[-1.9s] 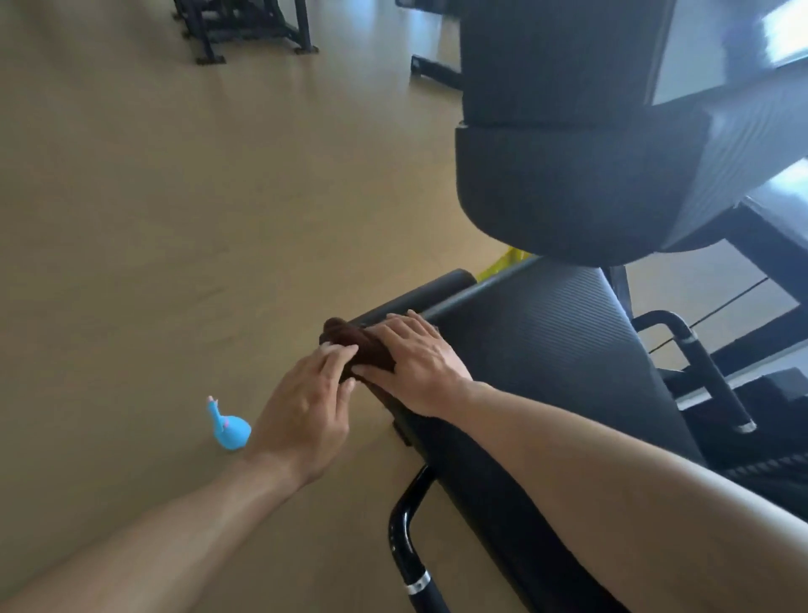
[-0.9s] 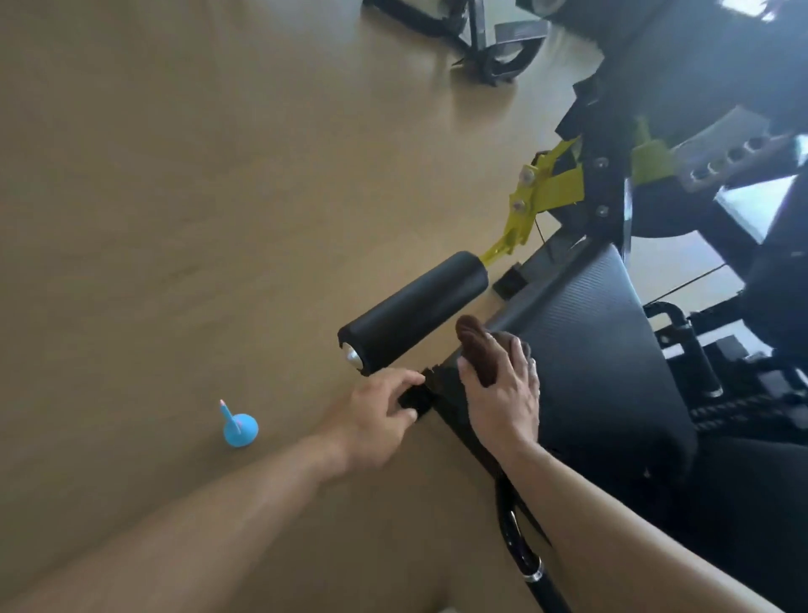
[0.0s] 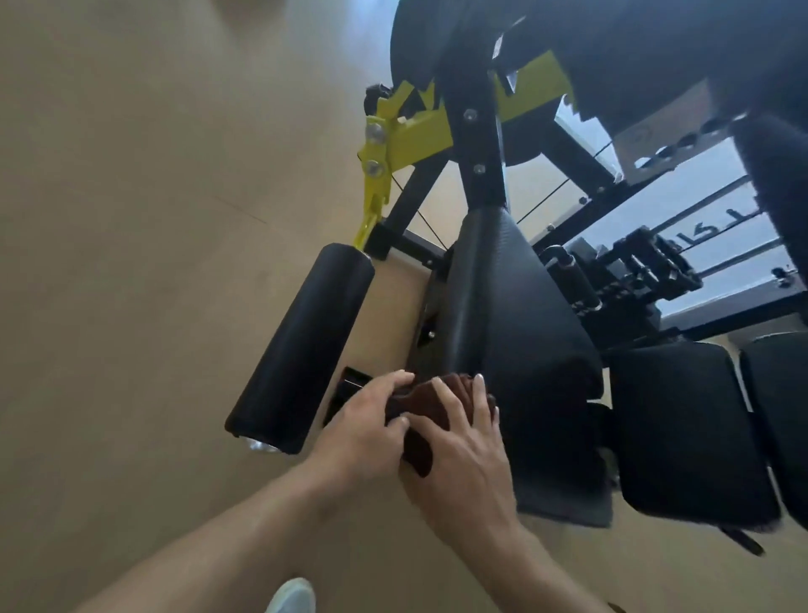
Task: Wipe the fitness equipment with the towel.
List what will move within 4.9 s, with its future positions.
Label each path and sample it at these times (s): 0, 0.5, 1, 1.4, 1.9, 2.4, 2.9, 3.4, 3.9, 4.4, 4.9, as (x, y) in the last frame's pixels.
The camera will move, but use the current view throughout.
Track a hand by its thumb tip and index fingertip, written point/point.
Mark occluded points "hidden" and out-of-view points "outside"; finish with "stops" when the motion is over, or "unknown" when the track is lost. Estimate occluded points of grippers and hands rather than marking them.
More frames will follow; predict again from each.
brown towel: (432, 404) (452, 264) (459, 210) (443, 328) (471, 410) (578, 454) (566, 435) (587, 344) (530, 264) (595, 356) (610, 519)
left hand: (410, 413)/(416, 366) (432, 332)/(439, 298) (407, 391)/(421, 350) (393, 426)/(410, 370) (451, 489)/(487, 420) (560, 533)/(578, 468) (625, 447)/(607, 409) (580, 367)/(561, 340) (592, 285)/(572, 266) (605, 376)/(588, 358) (649, 555)/(625, 527)
right hand: (402, 456)/(399, 424) (446, 278)/(450, 252) (457, 226)/(464, 208) (428, 356)/(434, 322) (456, 435)/(473, 392) (571, 471)/(575, 440) (559, 481)/(539, 427) (585, 350)/(587, 347) (535, 284)/(528, 261) (590, 364)/(596, 360) (627, 552)/(609, 518)

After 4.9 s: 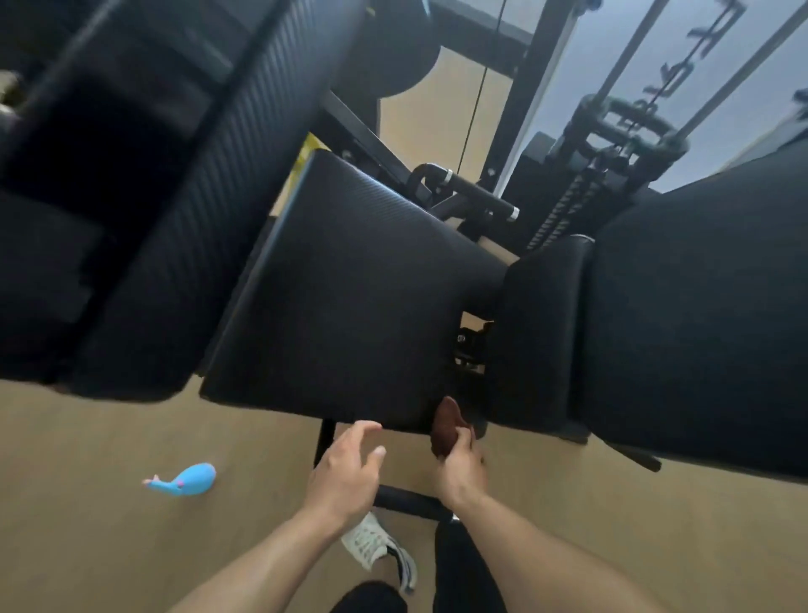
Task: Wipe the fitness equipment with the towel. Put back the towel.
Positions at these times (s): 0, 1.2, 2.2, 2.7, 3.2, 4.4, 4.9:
brown towel: (448, 427) outside hidden hidden hidden hidden hidden
left hand: (379, 446)/(381, 426) outside unknown
right hand: (451, 455)/(454, 427) outside unknown

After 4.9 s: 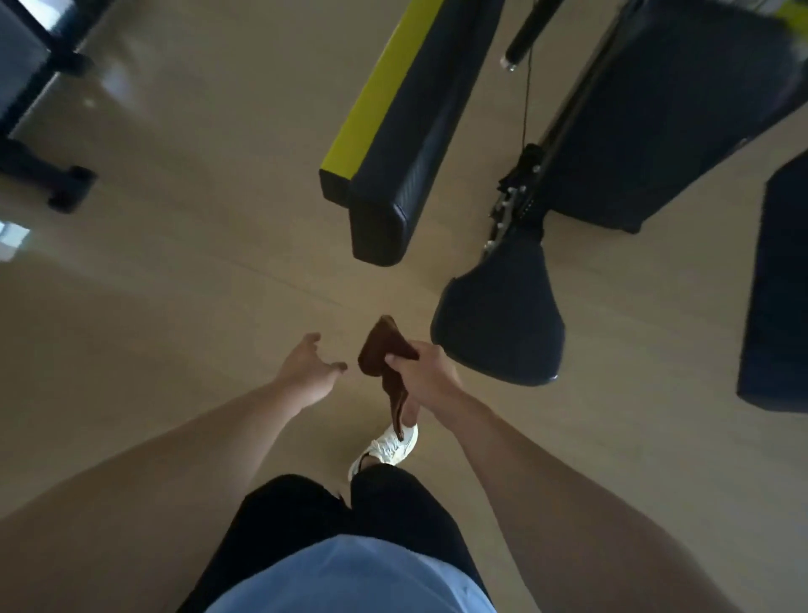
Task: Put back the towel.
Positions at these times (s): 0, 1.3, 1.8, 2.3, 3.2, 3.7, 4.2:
brown towel: (389, 360) (523, 320) (499, 310) (492, 276) (519, 302) (512, 322) (464, 306)
left hand: (347, 360)/(318, 331) (518, 325)/(497, 295) (491, 334)/(463, 299) (488, 280)/(466, 255) (494, 276)/(505, 284) (498, 308)/(475, 310) (446, 321)/(443, 302)
right hand: (385, 355)/(383, 357) (532, 310)/(558, 297) (498, 313)/(495, 290) (497, 268)/(499, 247) (530, 295)/(537, 282) (540, 306)/(560, 302) (441, 299)/(448, 277)

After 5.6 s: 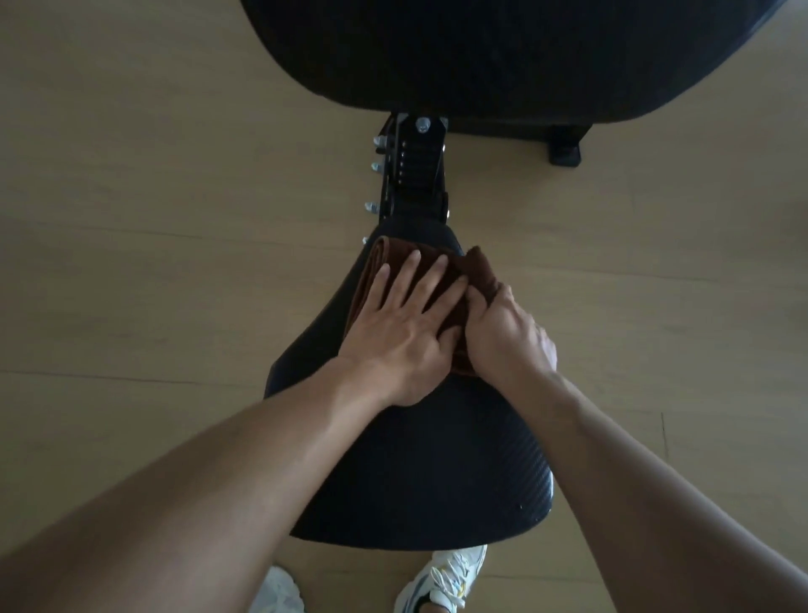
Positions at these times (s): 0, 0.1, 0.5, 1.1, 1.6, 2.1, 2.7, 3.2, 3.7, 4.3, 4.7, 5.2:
brown towel: (423, 297) (423, 276) (443, 258) (505, 395) (455, 504) (308, 385) (308, 332) (366, 255) (431, 243) (445, 320) (422, 237) (496, 362)
left hand: (460, 321)/(464, 269) (456, 296)/(461, 247) (481, 276)/(479, 238) (555, 441)/(564, 379) (431, 583)/(432, 501) (274, 435)/(249, 377) (270, 359)/(287, 371) (367, 259)/(368, 268) (441, 253)/(433, 207) (434, 328)/(418, 272) (447, 286)/(444, 249) (499, 449)/(526, 396)
right hand: (475, 285)/(486, 294) (472, 260)/(472, 278) (482, 261)/(472, 278) (561, 419)/(546, 418) (459, 572)/(479, 508) (249, 396)/(263, 356) (258, 315)/(299, 333) (343, 230)/(365, 233) (445, 216)/(457, 223) (466, 299)/(492, 295) (420, 220)/(447, 238) (522, 363)/(515, 350)

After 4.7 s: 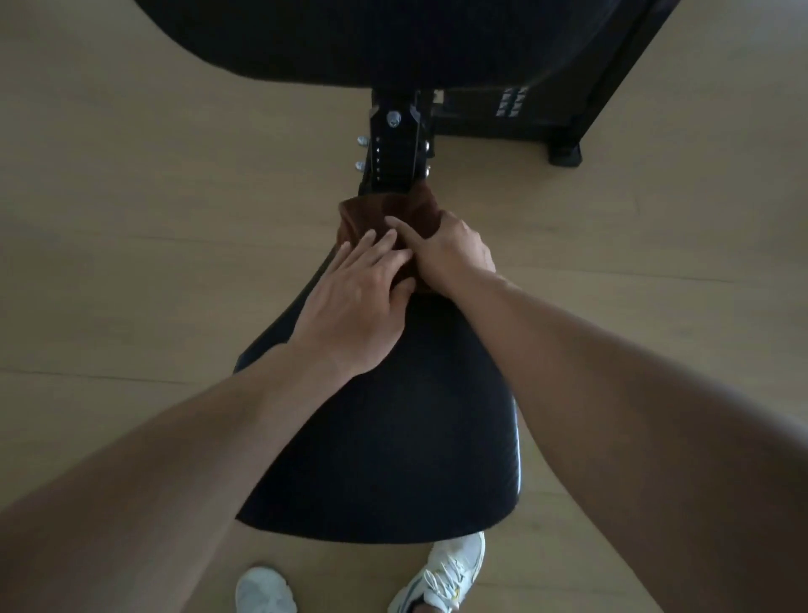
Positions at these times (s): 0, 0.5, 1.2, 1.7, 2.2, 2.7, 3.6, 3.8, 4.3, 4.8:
brown towel: (391, 227) (463, 351) (301, 471) (280, 315) (226, 413) (404, 373) (260, 505) outside hidden hidden
left hand: (412, 274)/(412, 238) (460, 438)/(490, 384) (202, 557)/(208, 563) (214, 406)/(213, 367) (90, 431)/(119, 397) (346, 391)/(356, 346) outside/(83, 594) outside unknown
right hand: (390, 211)/(423, 230) (489, 352)/(486, 341) (237, 538)/(245, 471) (263, 282)/(302, 283) (170, 475)/(190, 461) (435, 381)/(421, 338) (228, 544)/(235, 537) outside unknown

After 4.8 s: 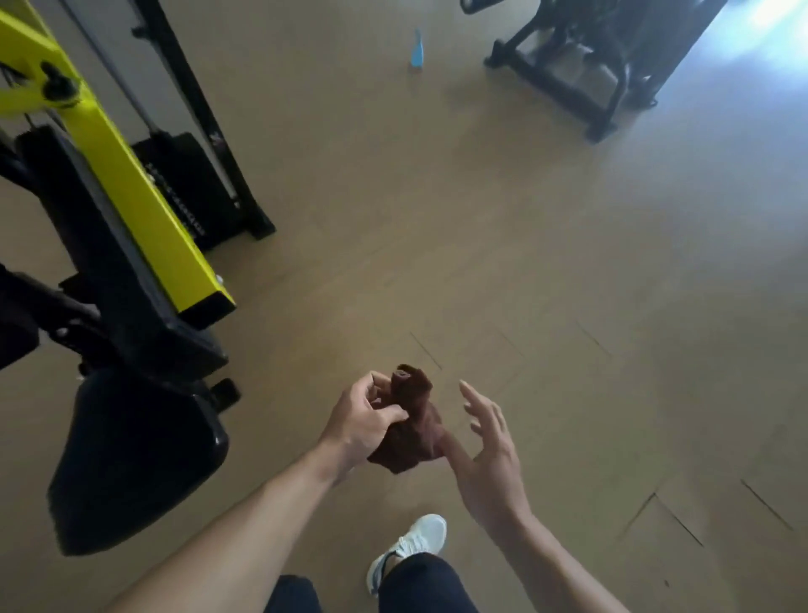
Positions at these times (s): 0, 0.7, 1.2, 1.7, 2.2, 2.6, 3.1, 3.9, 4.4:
brown towel: (408, 423) (546, 224) (637, 123) (698, 33) outside outside outside (644, 14) (628, 23)
left hand: (406, 414)/(398, 400) (539, 231)/(553, 214) (670, 101)/(654, 113) (697, 10)/(692, 33) outside outside outside (629, 16)/(625, 24) (618, 29)/(612, 30)
right hand: (433, 432)/(455, 382) (562, 214)/(564, 214) (663, 108)/(660, 117) (719, 42)/(720, 35) outside outside outside (666, 6)/(666, 1) (646, 14)/(644, 11)

